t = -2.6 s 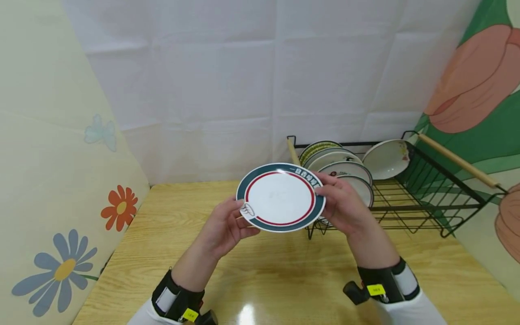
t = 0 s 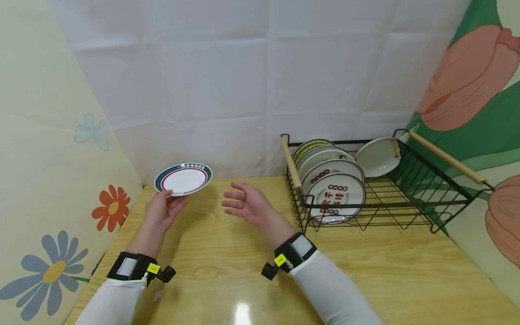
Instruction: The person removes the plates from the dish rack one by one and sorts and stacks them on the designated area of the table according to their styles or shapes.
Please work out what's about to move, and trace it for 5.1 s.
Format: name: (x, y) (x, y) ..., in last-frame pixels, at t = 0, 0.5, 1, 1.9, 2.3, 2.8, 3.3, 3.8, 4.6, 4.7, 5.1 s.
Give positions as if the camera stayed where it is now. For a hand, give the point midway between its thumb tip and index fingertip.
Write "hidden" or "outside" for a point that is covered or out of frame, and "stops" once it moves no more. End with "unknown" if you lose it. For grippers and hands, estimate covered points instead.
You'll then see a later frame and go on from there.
white plate with teal rim and red ring: (184, 179) (177, 192) (177, 198) (178, 200) (178, 200) (178, 200) (183, 200) stops
left hand: (178, 187) (173, 203) (171, 210) (170, 214) (170, 214) (171, 214) (177, 214) (178, 213) (205, 194) (214, 195) (244, 200)
right hand: (243, 184) (225, 202) (222, 210) (223, 212) (225, 212) (227, 213) (228, 213) (228, 211) (250, 165) (261, 162) (305, 147)

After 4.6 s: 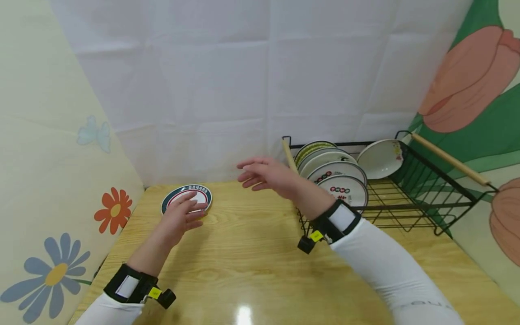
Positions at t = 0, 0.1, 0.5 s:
left hand: (207, 196) (216, 197) (246, 202)
right hand: (251, 167) (263, 164) (307, 149)

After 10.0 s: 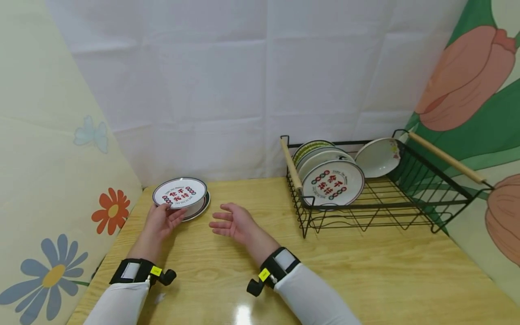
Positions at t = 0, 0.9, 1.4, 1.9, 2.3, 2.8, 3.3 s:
left hand: (175, 202) (175, 206) (175, 209) (176, 214) (175, 214) (171, 210) (212, 198)
right hand: (232, 206) (227, 213) (226, 213) (226, 215) (226, 215) (229, 198) (270, 160)

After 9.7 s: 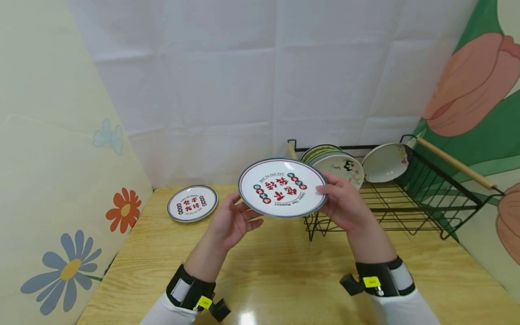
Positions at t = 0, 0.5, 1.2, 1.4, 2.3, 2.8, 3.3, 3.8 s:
white plate with red Chinese characters: (284, 188) (281, 190) (281, 193) (281, 192) (251, 171) (212, 165) (190, 182) (189, 196)
left hand: (259, 191) (252, 191) (258, 195) (259, 194) (235, 178) (200, 174) (182, 191) (181, 204)
right hand: (324, 178) (321, 182) (322, 182) (323, 179) (302, 166) (263, 164) (250, 181) (237, 204)

